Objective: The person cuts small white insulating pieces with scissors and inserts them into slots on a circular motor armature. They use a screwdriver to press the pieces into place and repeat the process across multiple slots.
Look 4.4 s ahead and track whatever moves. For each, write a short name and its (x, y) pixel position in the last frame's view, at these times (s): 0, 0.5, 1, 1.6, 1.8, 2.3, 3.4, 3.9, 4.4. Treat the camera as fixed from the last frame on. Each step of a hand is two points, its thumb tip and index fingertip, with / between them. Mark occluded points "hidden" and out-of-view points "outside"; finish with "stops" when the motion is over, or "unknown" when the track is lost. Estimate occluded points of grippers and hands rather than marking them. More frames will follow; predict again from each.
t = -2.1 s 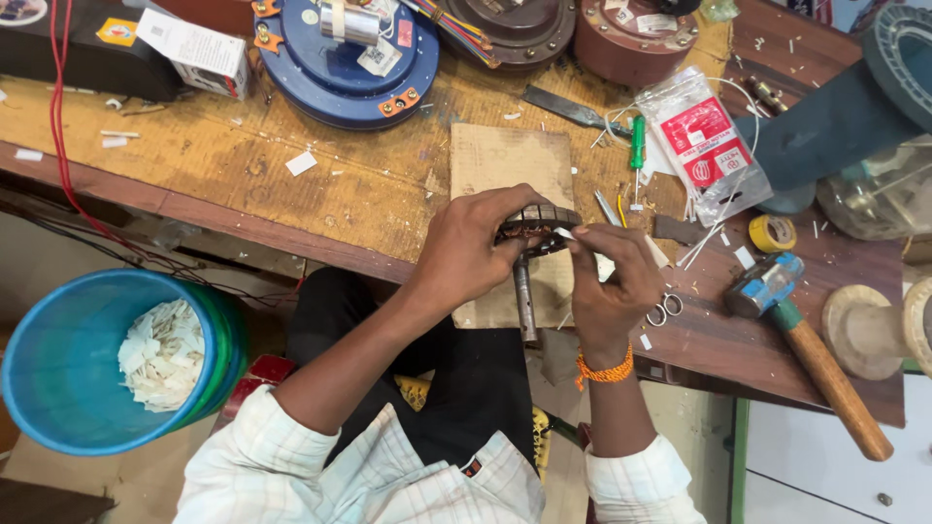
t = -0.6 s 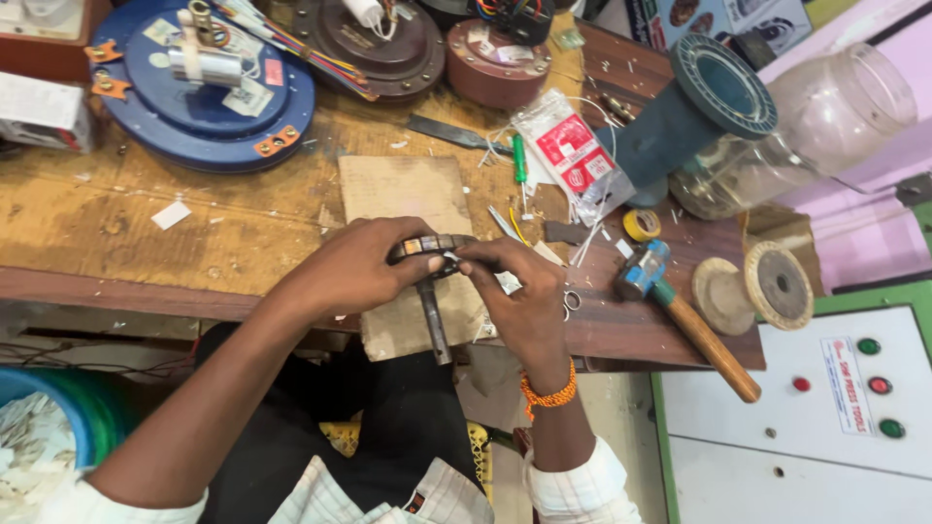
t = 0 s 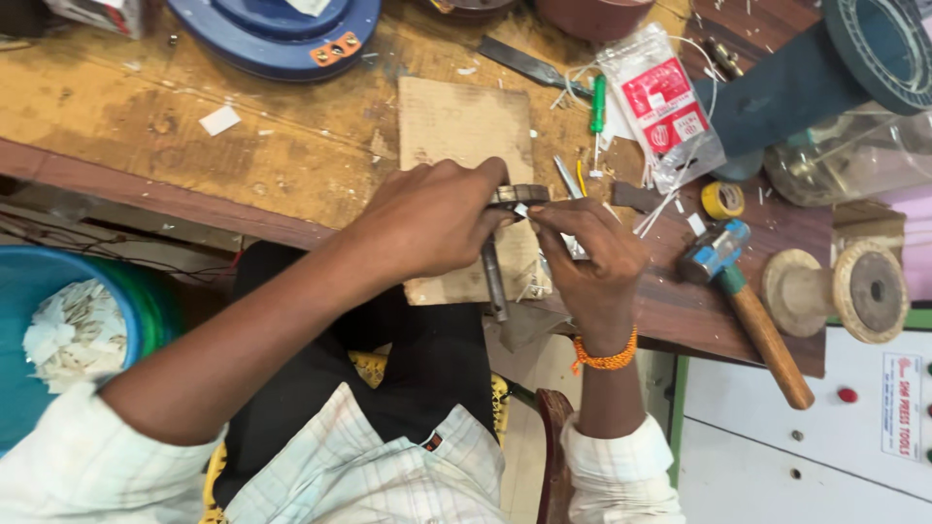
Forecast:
circular motor armature with shaft: (504, 201) (507, 199) (514, 199) (518, 201) (515, 198) (524, 212) (522, 203) (511, 195) (499, 230)
small white insulating piece: (520, 211) (519, 207) (522, 209) (531, 209) (530, 206) (539, 223) (530, 213) (514, 204) (508, 238)
left hand: (502, 219)/(485, 196) (510, 219)/(485, 196) (516, 222)/(492, 195) (518, 221)/(498, 192) (513, 217)/(499, 190) (522, 233)/(505, 208) (519, 225)/(500, 203) (507, 222)/(490, 191) (488, 251)/(491, 215)
right hand: (538, 221)/(540, 210) (542, 217)/(541, 207) (547, 221)/(540, 210) (551, 220)/(548, 206) (547, 218)/(547, 202) (555, 230)/(555, 215) (551, 224)/(547, 213) (533, 210)/(528, 203) (509, 241)/(554, 200)

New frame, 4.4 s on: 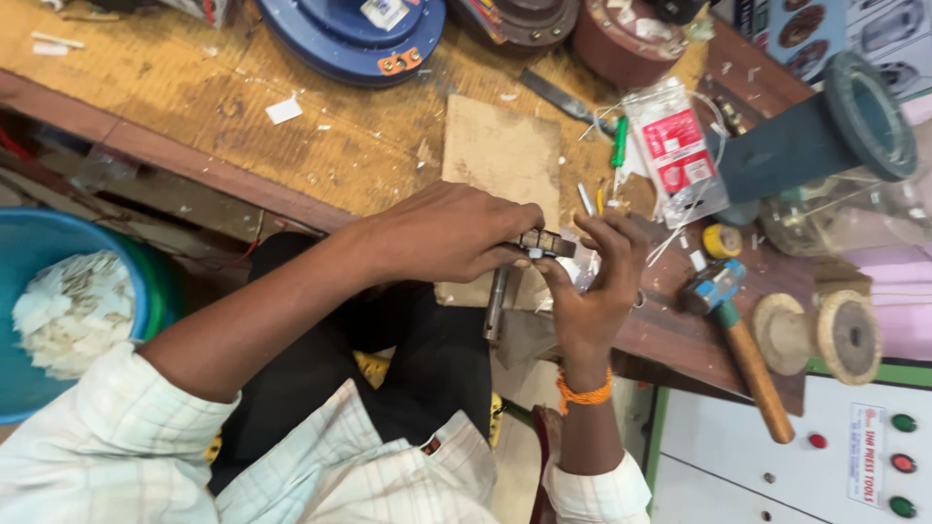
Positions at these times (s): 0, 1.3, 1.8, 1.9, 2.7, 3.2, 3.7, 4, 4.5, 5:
circular motor armature with shaft: (527, 245) (505, 274) (495, 277) (498, 278) (495, 249) (520, 238) (503, 235) (511, 244) (517, 242) (522, 241)
green-handled screwdriver: (617, 159) (617, 159) (617, 159) (617, 159) (617, 159) (617, 159) (617, 148) (695, 203) (659, 277) (608, 284)
left hand: (514, 263)/(520, 230) (507, 299)/(487, 261) (495, 303)/(479, 264) (491, 305)/(487, 262) (485, 277)/(496, 225) (487, 267)/(517, 236) (505, 265)/(504, 214) (512, 277)/(509, 229) (522, 280)/(522, 235) (519, 279)/(529, 234)
right hand: (534, 256)/(581, 222) (525, 299)/(527, 267) (525, 299)/(526, 249) (540, 301)/(529, 247) (515, 273)/(519, 232) (613, 217)/(596, 200) (601, 147)/(632, 110) (688, 204)/(704, 179) (654, 280)/(683, 270) (595, 285)/(623, 281)

